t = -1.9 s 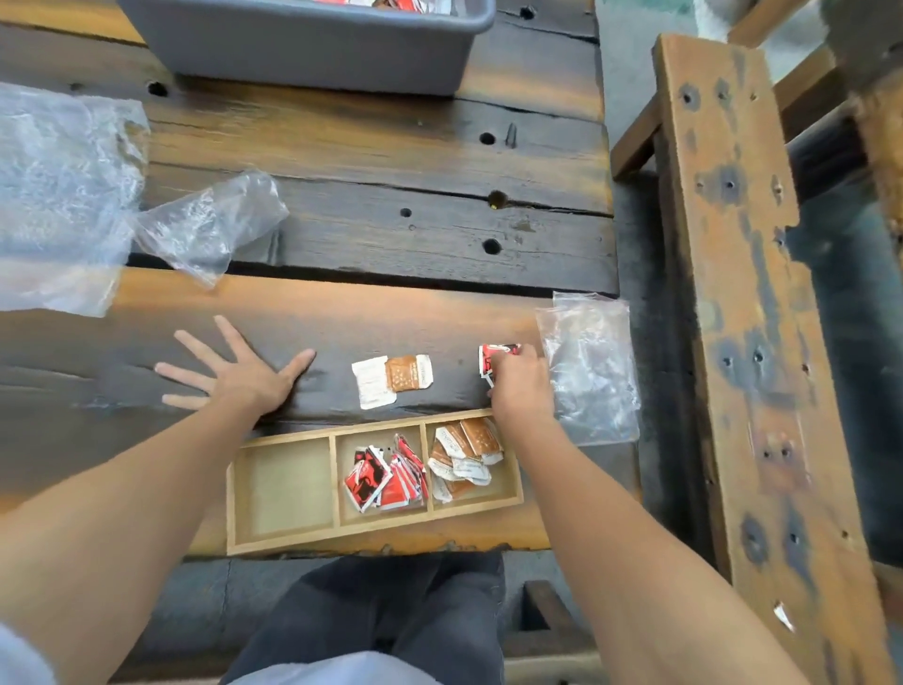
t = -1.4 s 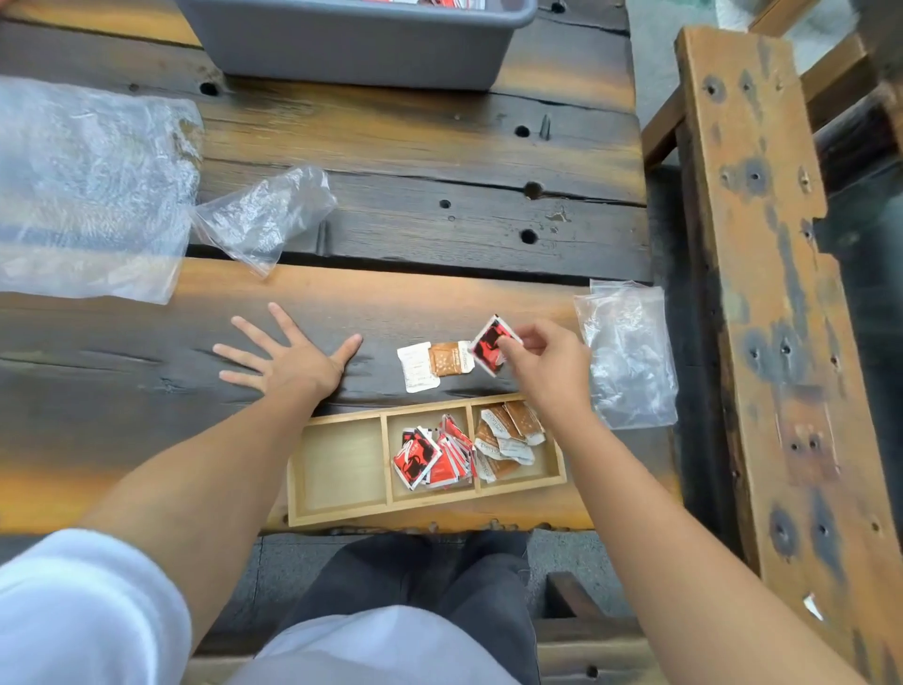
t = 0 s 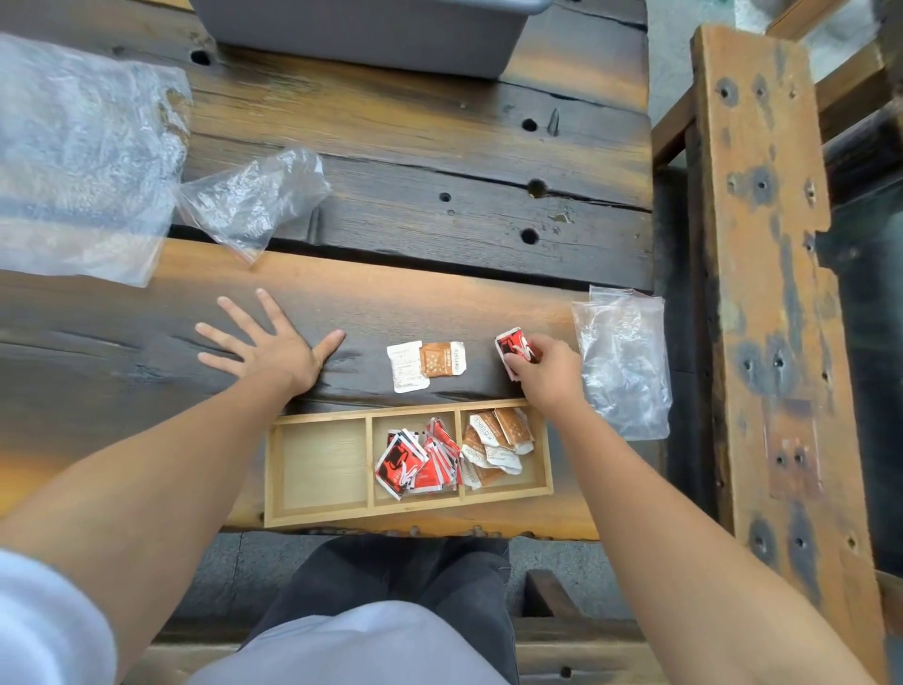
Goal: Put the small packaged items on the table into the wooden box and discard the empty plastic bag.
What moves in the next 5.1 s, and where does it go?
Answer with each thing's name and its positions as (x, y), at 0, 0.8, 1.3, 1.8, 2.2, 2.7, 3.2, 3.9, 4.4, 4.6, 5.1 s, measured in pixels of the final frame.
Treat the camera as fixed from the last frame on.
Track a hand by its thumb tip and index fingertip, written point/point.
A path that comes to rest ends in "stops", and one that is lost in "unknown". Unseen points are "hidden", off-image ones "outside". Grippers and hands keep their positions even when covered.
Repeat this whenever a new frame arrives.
red and black sachet: (514, 350) (403, 445) (393, 437) stops
brown and white sachet: (443, 359) (443, 359) (437, 359) (457, 361) (508, 416) (499, 434) hidden hidden (498, 434) stops
white sachet: (406, 366) (406, 366) (406, 366) (406, 366) (406, 366) (406, 366) (406, 366) (411, 372) (494, 390) (520, 426) (492, 454)
left hand: (347, 322)/(262, 296) (346, 320)/(259, 297) (345, 319)/(259, 296) (345, 320)/(260, 296) (348, 323)/(266, 299) (349, 324)/(267, 300) (346, 320)/(263, 299) (344, 319)/(259, 296) (348, 320)/(265, 298) (350, 330)/(269, 301) (336, 362)/(271, 310)
right hand: (511, 354)/(513, 358) (399, 449)/(428, 462) (455, 368)/(442, 334) (468, 367)/(474, 365) (524, 422)/(522, 426) (529, 429)/(525, 433) (440, 367)/(441, 359) (431, 366)/(424, 349) (507, 385)/(504, 388) (542, 418)/(530, 422) (509, 474)/(505, 437)

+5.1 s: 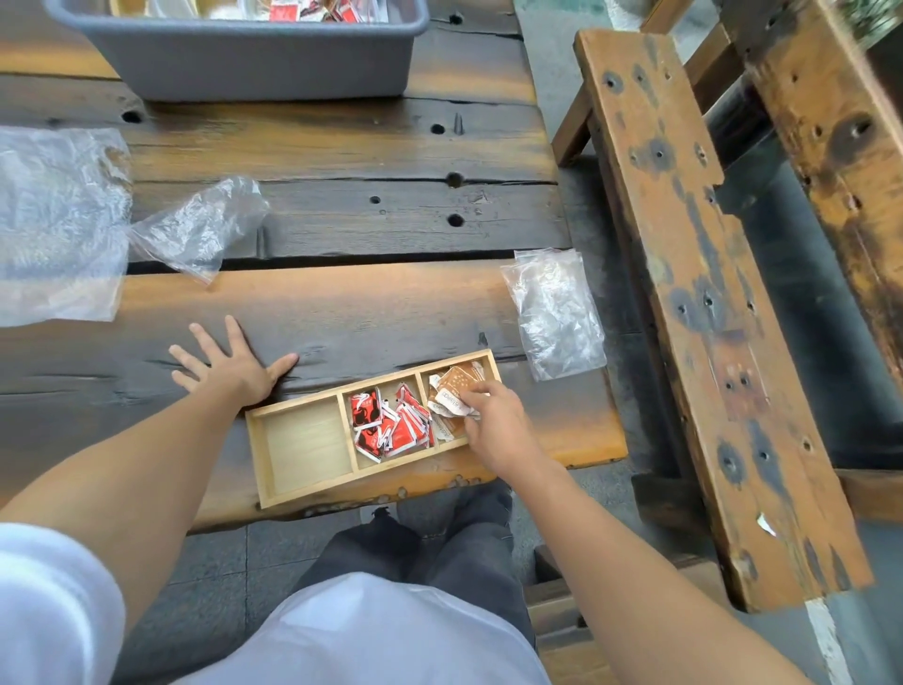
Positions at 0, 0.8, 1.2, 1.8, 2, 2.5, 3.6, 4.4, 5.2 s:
small clear plastic bag: (556, 314) (554, 314) (540, 317) (598, 300) (631, 317) (589, 367) hidden hidden hidden
clear zip bag with red strip: hidden hidden hidden (540, 306) (540, 306) (540, 306) (540, 306) (553, 306) (611, 352)
left hand: (302, 354)/(234, 322) (525, 316)/(527, 314) (560, 345)/(540, 341) (676, 326)/(661, 314) (696, 328)/(680, 324) (598, 355)/(585, 349) (624, 295)/(621, 289) (556, 327)/(544, 329) (602, 330)/(595, 326)
right hand: (472, 416)/(464, 388) (612, 355)/(613, 337) (586, 360)/(588, 348) (672, 335)/(677, 328) (700, 352)/(700, 347) (632, 390)/(629, 385) (606, 329)/(600, 333) (590, 341)/(580, 312) (621, 372)/(622, 369)

